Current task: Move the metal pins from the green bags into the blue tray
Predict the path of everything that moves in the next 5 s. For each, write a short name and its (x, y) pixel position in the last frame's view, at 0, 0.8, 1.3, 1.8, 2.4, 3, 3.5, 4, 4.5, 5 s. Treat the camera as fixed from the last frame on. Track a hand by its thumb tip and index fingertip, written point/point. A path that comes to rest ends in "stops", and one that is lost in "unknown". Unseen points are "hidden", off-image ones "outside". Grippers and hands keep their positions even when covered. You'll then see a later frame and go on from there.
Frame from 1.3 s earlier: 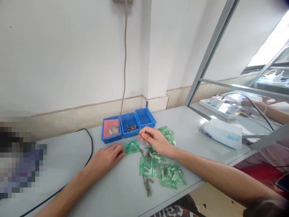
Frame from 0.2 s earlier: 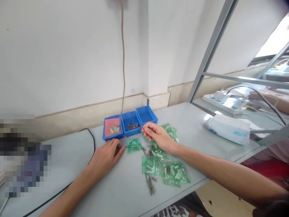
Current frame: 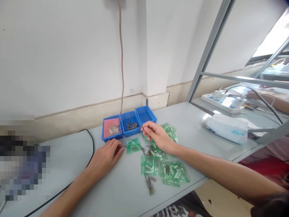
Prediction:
small bunch of metal pins: (117, 149) (116, 151) (117, 151) (120, 150) (124, 147) stops
left hand: (123, 148)/(120, 150) (121, 148)/(118, 151) (122, 149)/(117, 151) (124, 151)/(124, 149) (123, 150)/(125, 149) (122, 150)/(124, 146) (118, 148)/(123, 146) (117, 150)/(123, 147) (118, 150)/(121, 146) (117, 149)/(116, 150)
right hand: (143, 127)/(143, 131) (143, 129)/(143, 132) (144, 128)/(143, 130) (144, 130)/(142, 131) (147, 125)/(145, 126) (148, 125)/(145, 126) (147, 126)/(144, 127) (147, 126)/(144, 126) (146, 127)/(144, 127) (144, 129)/(142, 131)

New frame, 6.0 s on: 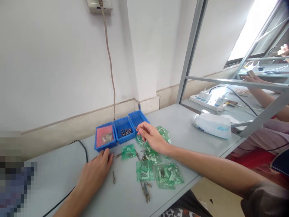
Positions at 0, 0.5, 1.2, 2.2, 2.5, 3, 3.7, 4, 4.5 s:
right hand: (138, 129)/(138, 131) (138, 130)/(136, 131) (135, 133)/(137, 136) (134, 135)/(136, 138) (135, 133)/(136, 136) (135, 132)/(137, 135) stops

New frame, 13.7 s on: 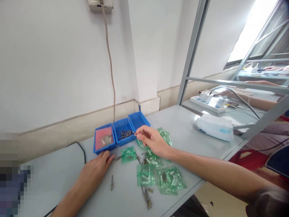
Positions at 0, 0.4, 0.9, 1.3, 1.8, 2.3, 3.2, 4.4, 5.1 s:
right hand: (137, 135)/(137, 136) (138, 133)/(138, 137) (137, 135)/(139, 136) (137, 135)/(138, 137) (138, 133)/(138, 136) (137, 136)/(140, 135) (137, 140)/(136, 141) (134, 140)/(135, 139) (135, 140)/(130, 133)

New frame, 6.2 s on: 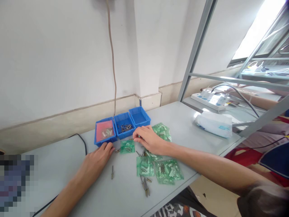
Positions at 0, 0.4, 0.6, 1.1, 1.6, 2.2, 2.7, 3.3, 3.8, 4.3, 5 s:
small green bag of pins: (127, 147) (127, 147) (127, 147) (128, 146) (132, 141) stops
left hand: (112, 150)/(110, 151) (113, 150)/(114, 146) (113, 151)/(114, 148) (113, 152)/(114, 149) (109, 152)/(113, 152) (115, 148)/(114, 148) (113, 152)/(115, 150) (113, 152)/(118, 148) (119, 154)/(120, 147) (118, 153)/(122, 148) (119, 154)/(121, 149)
right hand: (135, 138)/(136, 141) (142, 141)/(130, 148) (142, 141)/(129, 145) (142, 141)/(129, 146) (145, 138)/(132, 142) (146, 139)/(132, 141) (146, 140)/(132, 141) (138, 133)/(133, 128) (138, 133)/(133, 129) (136, 134)/(133, 130) (135, 134)/(134, 138)

